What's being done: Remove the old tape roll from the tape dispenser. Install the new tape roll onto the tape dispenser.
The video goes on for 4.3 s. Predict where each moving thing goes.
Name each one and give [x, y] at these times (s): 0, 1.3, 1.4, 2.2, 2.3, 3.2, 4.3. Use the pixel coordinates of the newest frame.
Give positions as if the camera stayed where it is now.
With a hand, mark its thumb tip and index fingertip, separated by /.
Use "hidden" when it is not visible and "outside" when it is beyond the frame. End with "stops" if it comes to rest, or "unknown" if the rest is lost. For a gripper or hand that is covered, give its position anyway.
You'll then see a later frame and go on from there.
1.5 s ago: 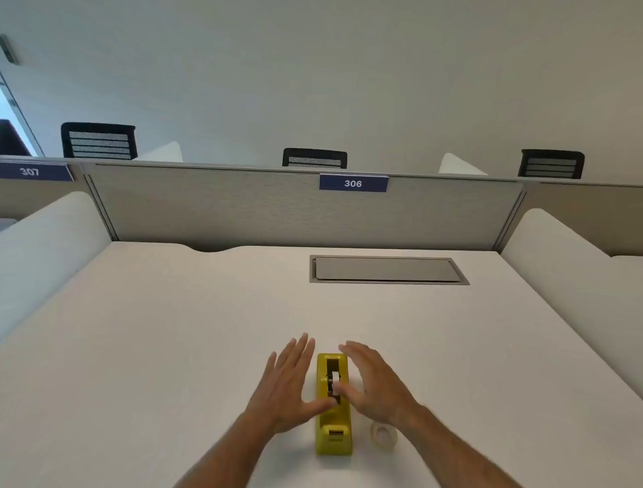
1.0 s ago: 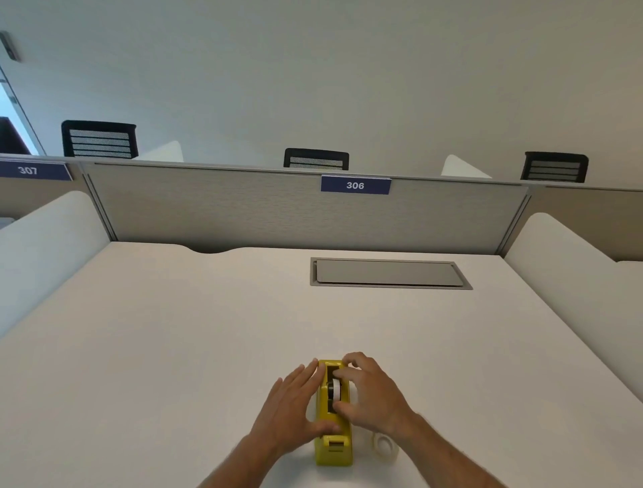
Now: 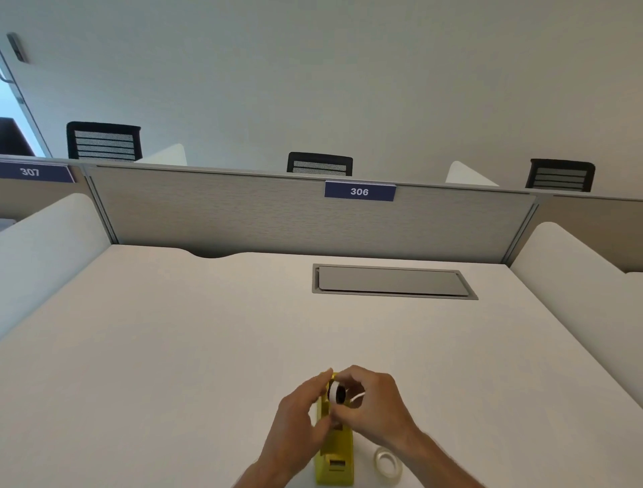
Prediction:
thin white tape roll: [334, 392] [339, 401] [345, 394] [379, 428] [379, 436] stops
left hand: [334, 415]/[333, 369] [339, 414]/[343, 386] [336, 412]/[339, 384] [336, 411]/[336, 381] [336, 411]/[337, 382] [342, 446]/[320, 365] [342, 402]/[343, 390]
right hand: [330, 410]/[331, 385] [340, 398]/[337, 385] [349, 390]/[347, 378] [387, 419]/[381, 413] [383, 412]/[382, 403] [336, 404]/[330, 387] [359, 444]/[367, 408]

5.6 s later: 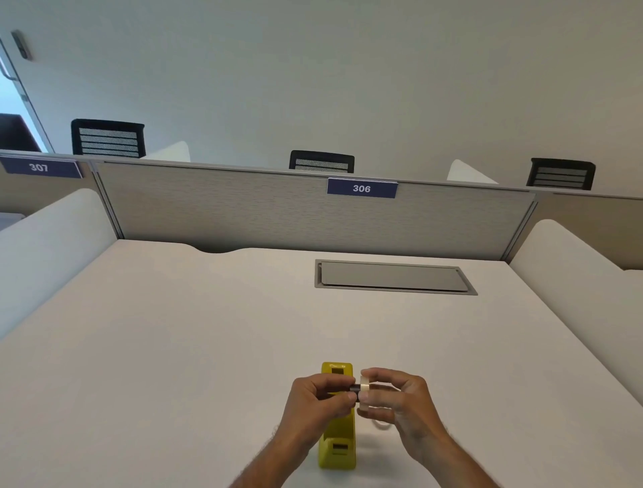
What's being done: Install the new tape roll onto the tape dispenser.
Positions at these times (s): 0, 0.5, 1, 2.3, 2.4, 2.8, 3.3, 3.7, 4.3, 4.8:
black spindle hub: [356, 392] [353, 392] [350, 394] [333, 387] [333, 387] [335, 387] [334, 391] [335, 394] hidden hidden
full clear tape roll: [364, 392] [360, 395] [356, 396] [338, 386] [339, 387] [341, 389] [339, 392] stops
left hand: [354, 397]/[355, 382] [349, 398]/[350, 380] [350, 397]/[356, 379] [333, 388]/[337, 368] [333, 388]/[338, 370] [334, 390]/[338, 377] [332, 401]/[337, 380] [332, 406]/[333, 366] [340, 406]/[342, 371] [345, 403]/[341, 375]
right hand: [360, 404]/[360, 380] [354, 399]/[357, 382] [349, 409]/[352, 381] [334, 401]/[334, 371] [334, 400]/[334, 372] [337, 402]/[337, 374] [335, 404]/[332, 376] [333, 410]/[333, 380] [335, 399]/[333, 389] [338, 391]/[335, 390]

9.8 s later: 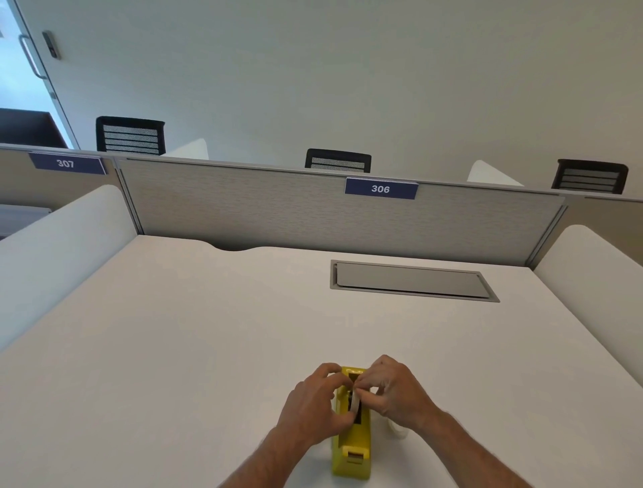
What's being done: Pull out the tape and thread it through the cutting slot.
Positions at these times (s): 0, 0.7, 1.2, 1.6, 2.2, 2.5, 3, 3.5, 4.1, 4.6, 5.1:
right hand: [355, 392]/[350, 390] [353, 398]/[348, 391] [355, 400]/[351, 390] [354, 396]/[351, 393] [355, 399]/[352, 393] [354, 406]/[352, 394] [354, 400]/[351, 394] [356, 404]/[353, 393] [356, 399]/[350, 393] [354, 410]/[354, 394] [356, 394]/[351, 392]

